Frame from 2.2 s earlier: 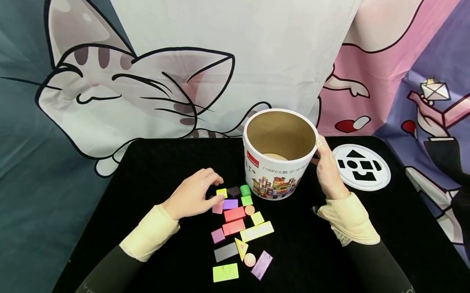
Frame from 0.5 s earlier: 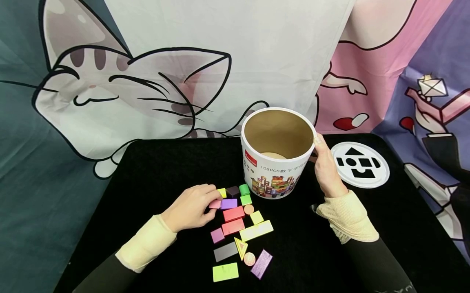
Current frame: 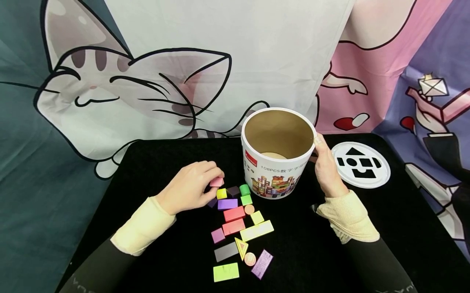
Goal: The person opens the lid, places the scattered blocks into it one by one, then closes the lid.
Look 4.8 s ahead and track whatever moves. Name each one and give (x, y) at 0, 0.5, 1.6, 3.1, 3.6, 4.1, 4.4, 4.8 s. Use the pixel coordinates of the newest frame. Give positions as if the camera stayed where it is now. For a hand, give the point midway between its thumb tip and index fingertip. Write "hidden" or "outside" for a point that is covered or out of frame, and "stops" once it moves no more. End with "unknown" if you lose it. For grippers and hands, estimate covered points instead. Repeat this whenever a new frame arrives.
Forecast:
pink cube block: (217, 182) (226, 154) (265, 125) hidden hidden hidden hidden hidden
left hand: (218, 183) (229, 154) (266, 125) (279, 130) (255, 136) (233, 154) (228, 166) (220, 182)

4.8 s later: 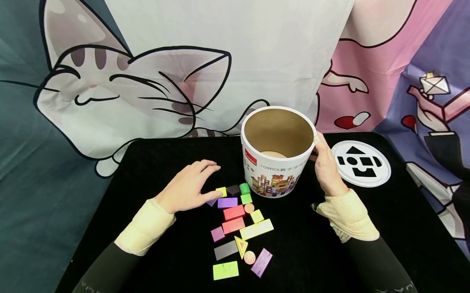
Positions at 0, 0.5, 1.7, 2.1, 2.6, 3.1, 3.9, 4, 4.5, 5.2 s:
dark purple cube block: (211, 203) (211, 199) (206, 193) (210, 177) (220, 158) (233, 140) (270, 126) (273, 127) hidden hidden
left hand: (219, 181) (216, 198) (208, 195) (211, 178) (221, 158) (233, 138) (271, 125) (274, 126) (287, 129) (265, 140)

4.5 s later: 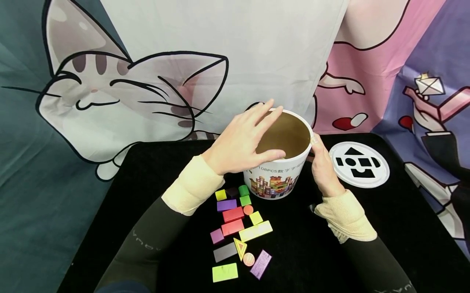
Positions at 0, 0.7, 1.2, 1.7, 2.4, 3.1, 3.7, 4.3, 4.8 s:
yellow cylinder block: (220, 195) (220, 195) (220, 195) (220, 195) (221, 195) (221, 194) (221, 194) (220, 192) (216, 175)
left hand: (283, 131) (262, 142) (240, 153) (227, 173) (224, 194) (225, 196) (225, 195) (223, 193) (220, 175)

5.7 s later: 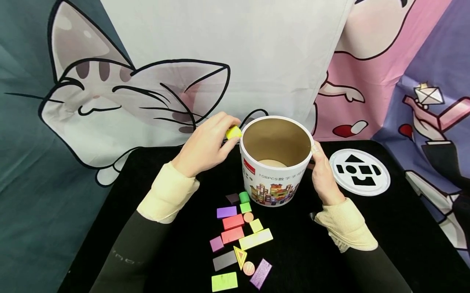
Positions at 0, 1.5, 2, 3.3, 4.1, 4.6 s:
left hand: (239, 131) (286, 131) (276, 136) (237, 173) (235, 195) (233, 200)

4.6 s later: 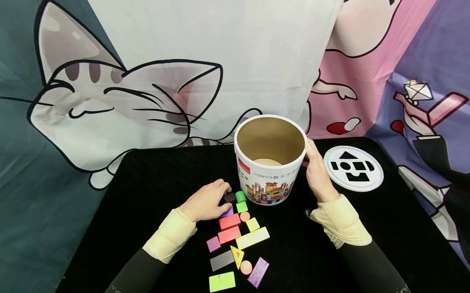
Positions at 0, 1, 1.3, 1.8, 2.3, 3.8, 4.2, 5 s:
dark brown triangular block: (230, 197) (230, 198) (229, 197) (226, 189) (220, 162) (256, 125) (264, 128) hidden
left hand: (229, 200) (229, 200) (228, 199) (223, 189) (216, 162) (253, 125) (260, 128) (275, 131)

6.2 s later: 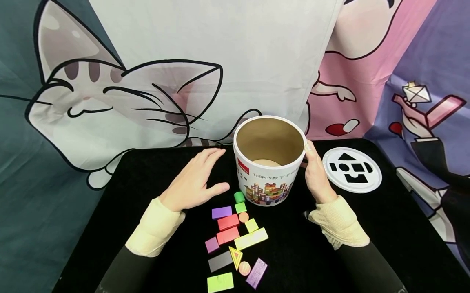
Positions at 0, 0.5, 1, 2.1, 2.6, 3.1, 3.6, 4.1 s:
purple rectangular block: (222, 212) (222, 212) (222, 212) (220, 212) (220, 209) (218, 175) (219, 142) (246, 130)
left hand: (226, 169) (223, 203) (223, 212) (221, 215) (218, 212) (215, 181) (217, 146) (243, 132)

